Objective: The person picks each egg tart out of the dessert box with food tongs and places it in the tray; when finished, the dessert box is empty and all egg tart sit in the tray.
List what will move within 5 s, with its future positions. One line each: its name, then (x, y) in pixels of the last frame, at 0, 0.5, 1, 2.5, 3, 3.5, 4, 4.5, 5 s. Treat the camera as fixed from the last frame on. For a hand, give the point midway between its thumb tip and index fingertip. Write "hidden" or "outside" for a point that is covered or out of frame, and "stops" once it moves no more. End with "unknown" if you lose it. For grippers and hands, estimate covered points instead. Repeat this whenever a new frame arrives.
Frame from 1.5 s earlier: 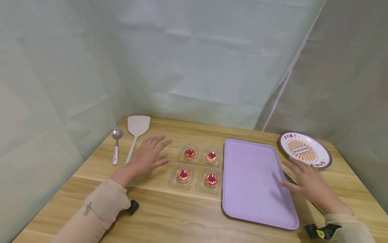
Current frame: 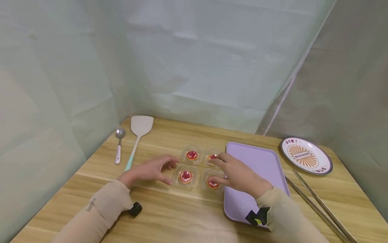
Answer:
clear plastic dome lid: (186, 178) (186, 178) (185, 177) (187, 174) (189, 173) (191, 172) (191, 174) (188, 182) (180, 196)
left hand: (170, 173) (171, 176) (171, 176) (174, 175) (174, 175) (175, 171) (183, 177) (176, 182) (168, 196)
right hand: (203, 171) (182, 172) (174, 175) (178, 170) (181, 172) (186, 174) (189, 173) (189, 181) (181, 198)

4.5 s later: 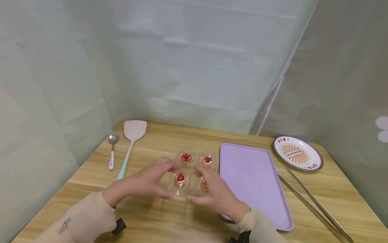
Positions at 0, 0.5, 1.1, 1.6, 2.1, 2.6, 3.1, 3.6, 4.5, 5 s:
clear plastic dome lid: (182, 184) (174, 198) (170, 204) (168, 204) stops
left hand: (171, 184) (162, 199) (156, 202) (156, 202) (163, 195) (176, 182) (190, 178) (195, 180) stops
right hand: (183, 183) (175, 201) (170, 206) (169, 207) (177, 199) (192, 182) (198, 179) (196, 180) (197, 180) (200, 179)

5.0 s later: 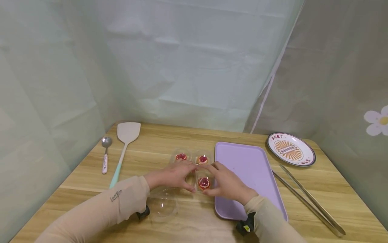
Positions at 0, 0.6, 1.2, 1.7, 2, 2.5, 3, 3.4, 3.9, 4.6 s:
clear plastic dome lid: (204, 180) (205, 178) (204, 175) (204, 175) (205, 176) (204, 183) (201, 199) (200, 210) stops
left hand: (191, 181) (191, 181) (192, 177) (195, 178) (196, 179) (193, 184) (190, 199) (189, 210) (190, 211) (187, 205)
right hand: (195, 179) (197, 176) (200, 174) (200, 173) (202, 173) (204, 182) (200, 199) (199, 211) (200, 212) (203, 207)

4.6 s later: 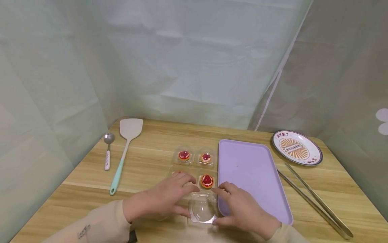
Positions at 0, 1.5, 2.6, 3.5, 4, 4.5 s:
clear plastic dome lid: (184, 155) (184, 155) (182, 152) (183, 146) (185, 135) (187, 133)
left hand: (189, 204) (168, 148) (170, 154) stops
right hand: (206, 206) (184, 150) (172, 153) (171, 145) (172, 136) (181, 132)

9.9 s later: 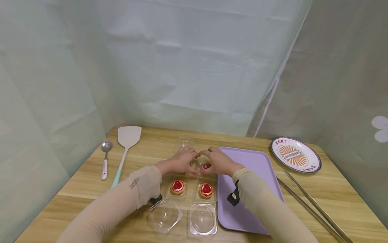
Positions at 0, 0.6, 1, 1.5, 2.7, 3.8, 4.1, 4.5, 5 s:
clear plastic dome lid: (206, 162) (207, 157) (208, 152) (211, 148) (208, 146) stops
left hand: (193, 167) (194, 166) (195, 165) (194, 165) (194, 166) (194, 166) (194, 164) (192, 159) (191, 161)
right hand: (193, 164) (197, 159) (202, 152) (208, 146) (204, 144) (206, 147) (208, 147) (211, 145) (218, 144)

